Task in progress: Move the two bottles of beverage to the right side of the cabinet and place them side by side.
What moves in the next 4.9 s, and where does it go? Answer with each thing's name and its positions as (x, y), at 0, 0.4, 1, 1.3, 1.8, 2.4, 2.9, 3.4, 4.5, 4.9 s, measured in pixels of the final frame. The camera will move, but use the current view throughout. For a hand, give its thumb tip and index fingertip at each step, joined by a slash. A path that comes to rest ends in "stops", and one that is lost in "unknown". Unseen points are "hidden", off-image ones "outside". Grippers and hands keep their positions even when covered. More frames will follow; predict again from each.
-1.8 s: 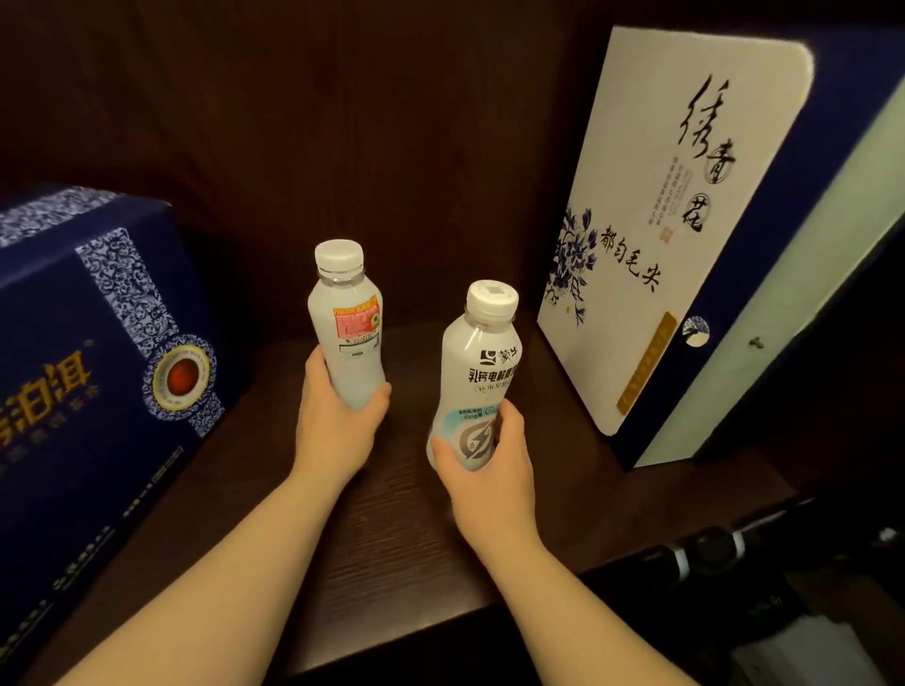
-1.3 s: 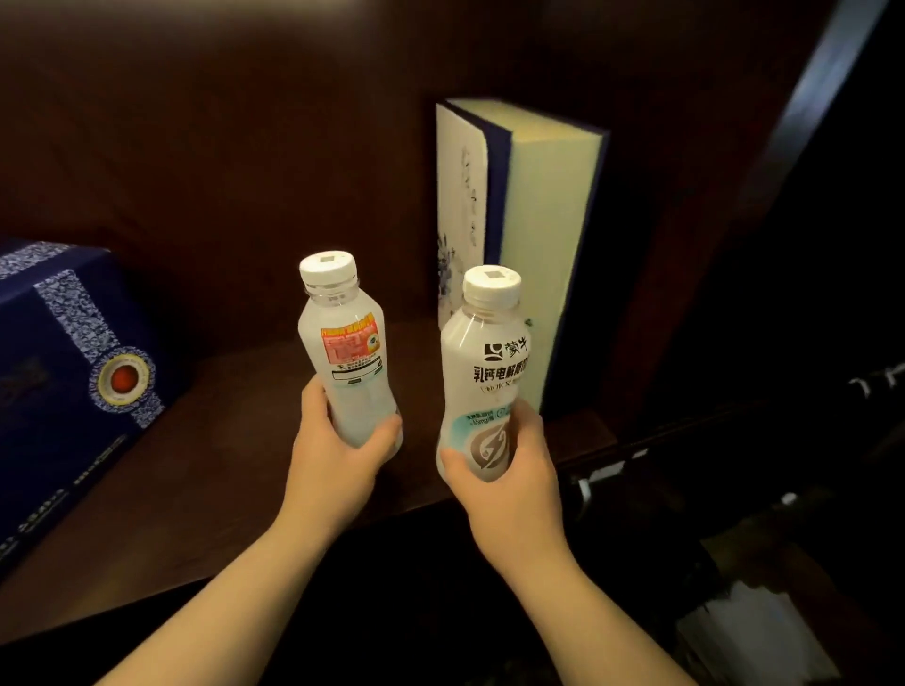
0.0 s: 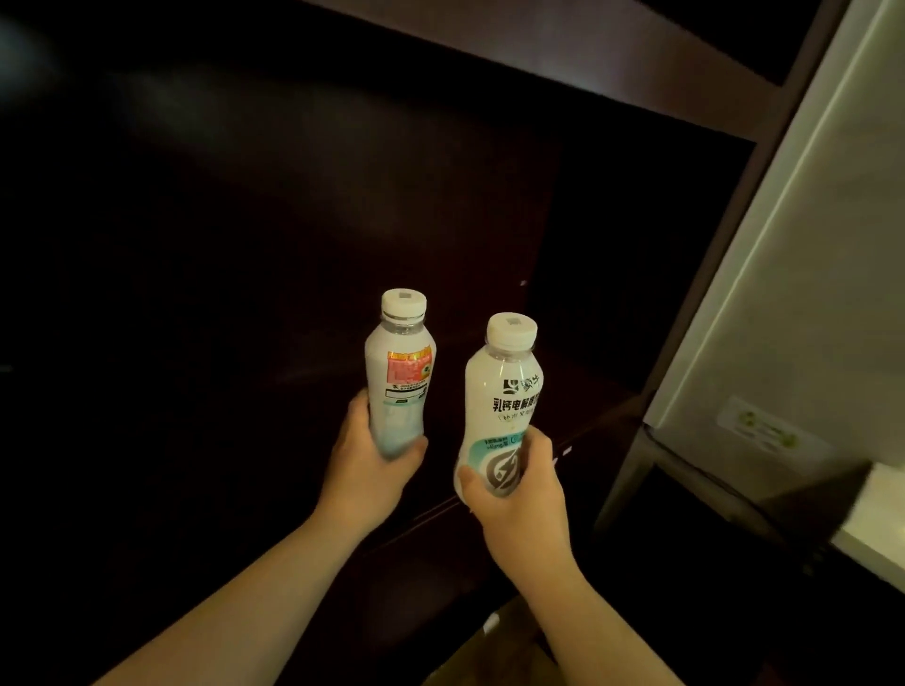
white drink bottle with teal label: (400, 378) (431, 386) (434, 386) (432, 387) (433, 387) (437, 391) (437, 396) (444, 399) (457, 408) (461, 409)
white drink bottle with teal label: (501, 407) (491, 396) (489, 392) (489, 395) (490, 396) stops
left hand: (428, 444)/(384, 386) (451, 429)/(422, 393) (452, 427)/(418, 395) (451, 428)/(426, 406) (456, 429)/(417, 402) (464, 428)/(419, 403) (456, 437)/(433, 413) (464, 443)/(434, 419) (470, 461)/(439, 432) (477, 465)/(442, 432)
right hand: (456, 478)/(501, 431) (469, 444)/(493, 408) (469, 443)/(490, 408) (470, 449)/(488, 411) (472, 451)/(489, 411) (472, 450)/(493, 412) (472, 450)/(491, 411) (471, 449)/(493, 411) (486, 460)/(487, 419) (487, 459)/(493, 411)

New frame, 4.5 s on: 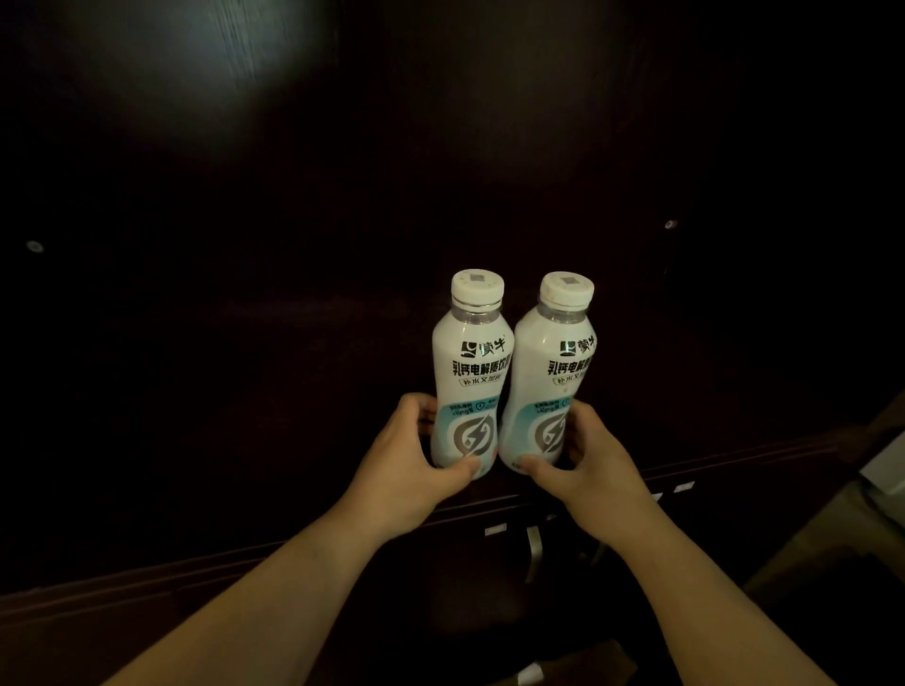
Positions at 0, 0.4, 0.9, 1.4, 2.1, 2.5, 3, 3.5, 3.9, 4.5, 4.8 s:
white drink bottle with teal label: (471, 373) (476, 377) (479, 381) (478, 380) (479, 381) (481, 382) (481, 382) (481, 383) (481, 383) (472, 394) (472, 394)
left hand: (482, 461)/(448, 406) (491, 471)/(451, 407) (489, 476)/(460, 416) (490, 475)/(460, 410) (480, 465)/(462, 407) (482, 470)/(464, 413) (481, 469)/(465, 414) (484, 471)/(464, 412) (487, 467)/(460, 400) (185, 473)/(187, 365) unknown
right hand: (518, 467)/(539, 404) (515, 465)/(549, 393) (523, 471)/(546, 409) (520, 473)/(549, 410) (529, 464)/(551, 407) (528, 464)/(551, 407) (528, 463)/(553, 407) (527, 468)/(558, 402) (524, 467)/(559, 399) (328, 506)/(398, 412) unknown

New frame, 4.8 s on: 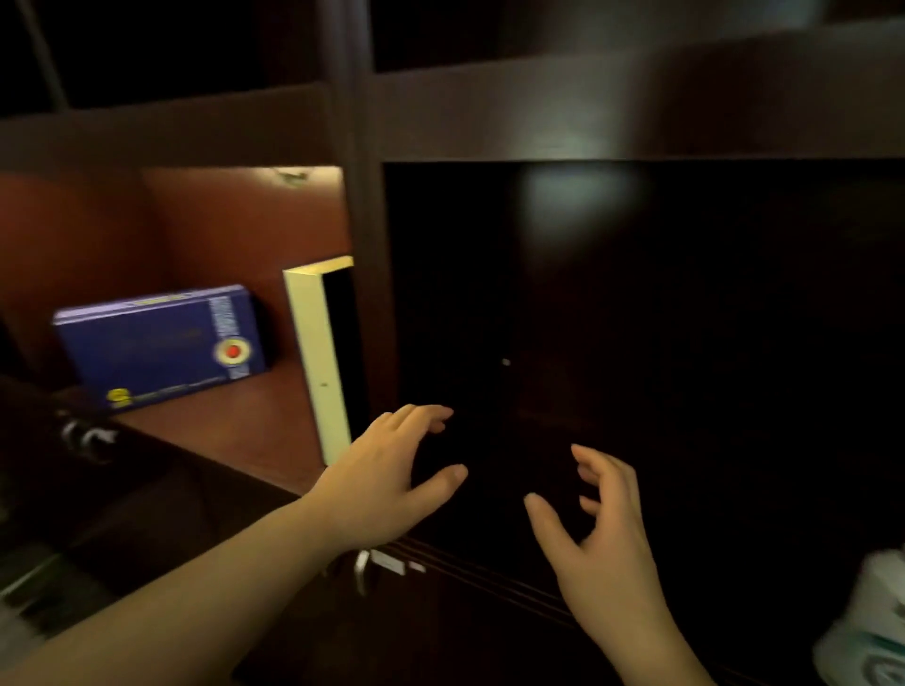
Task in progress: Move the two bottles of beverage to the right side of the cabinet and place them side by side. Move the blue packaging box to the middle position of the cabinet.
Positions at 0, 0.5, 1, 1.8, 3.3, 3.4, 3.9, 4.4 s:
blue packaging box: (163, 347) (163, 347) (163, 347) (177, 349) (155, 355) (152, 356) (141, 359) (133, 360)
left hand: (463, 468)/(454, 402) (57, 400)/(63, 360) (47, 332)/(37, 309) (118, 324)/(105, 311) (114, 319)/(125, 305) (111, 320)/(122, 306) (101, 323)/(113, 308) (96, 325)/(109, 309)
right hand: (530, 510)/(567, 445) (169, 414)/(196, 380) (151, 332)/(168, 316) (236, 294)/(247, 299) (204, 328)/(208, 339) (202, 329)/(205, 340) (194, 335)/(197, 346) (188, 338)/(190, 347)

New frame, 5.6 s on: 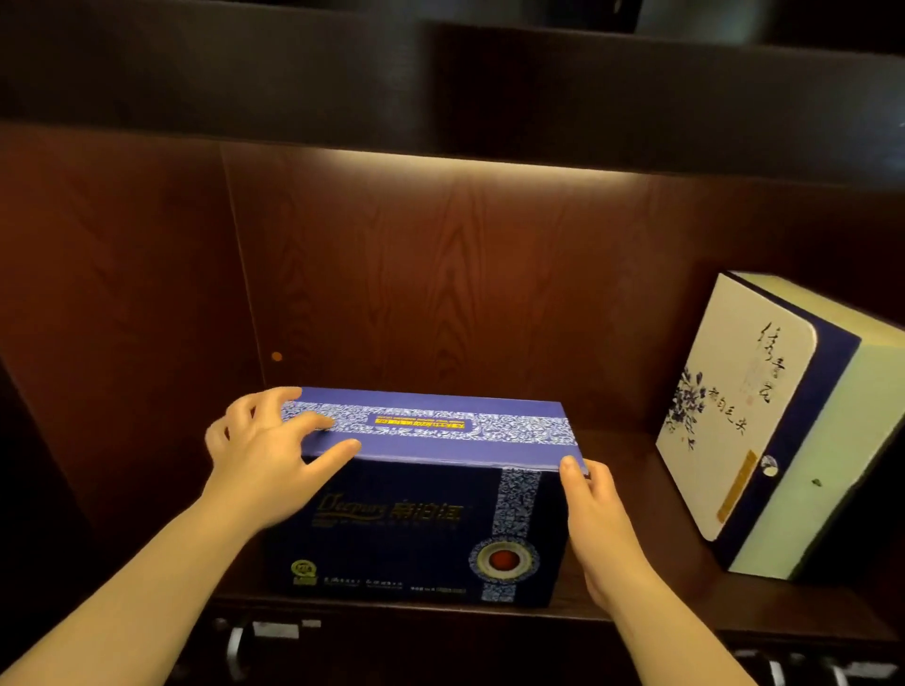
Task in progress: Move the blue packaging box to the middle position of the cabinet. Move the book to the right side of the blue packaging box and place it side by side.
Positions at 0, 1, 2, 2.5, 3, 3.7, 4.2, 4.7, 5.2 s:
white and blue book-shaped box with floral cover: hidden (804, 406) (789, 399) (750, 416) (739, 437) (728, 457) (729, 460) (705, 467) (706, 464)
left hand: (354, 442)/(330, 424) (732, 302)/(697, 299) (716, 272)/(660, 285) (691, 333)/(652, 297) (682, 362)/(645, 309) (669, 381)/(623, 318) (664, 385)/(618, 318) (506, 498)/(513, 389) (507, 486)/(532, 387)
right hand: (566, 456)/(557, 463) (818, 408)/outside (832, 399)/outside (871, 383)/(853, 384) (874, 401)/(813, 401) (869, 413)/(807, 412) (865, 414)/(800, 414) (853, 435)/(802, 425) (836, 432)/(781, 425)

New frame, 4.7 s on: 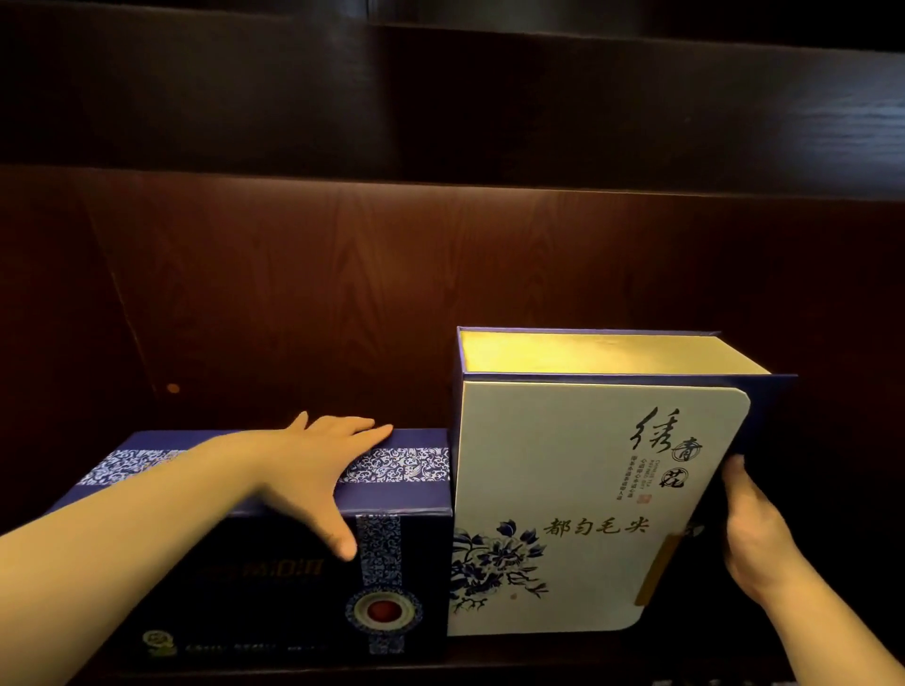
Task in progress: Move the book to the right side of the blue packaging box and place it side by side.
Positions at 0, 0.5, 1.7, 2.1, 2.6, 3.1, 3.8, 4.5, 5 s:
blue packaging box: (269, 559) (275, 554) (303, 533) (302, 530) (307, 530) (308, 533) (309, 533) (297, 548) (297, 548)
white and blue book-shaped box with floral cover: (590, 492) (592, 489) (610, 477) (601, 480) (604, 477) (608, 475) (612, 478) (608, 513) (606, 506)
left hand: (355, 552)/(391, 418) (367, 534)/(410, 415) (145, 458)/(157, 463) (135, 455)/(155, 462) (107, 476)/(133, 473) (102, 483)/(129, 477) (119, 472)/(134, 468) (384, 530)/(402, 416) (390, 525)/(396, 418)
right hand: (732, 450)/(690, 439) (717, 447)/(671, 439) (724, 505)/(684, 487) (721, 498)/(681, 492) (723, 492)/(689, 490) (729, 499)/(700, 497) (740, 498)/(703, 494) (539, 420)/(547, 314) (542, 394)/(545, 312)

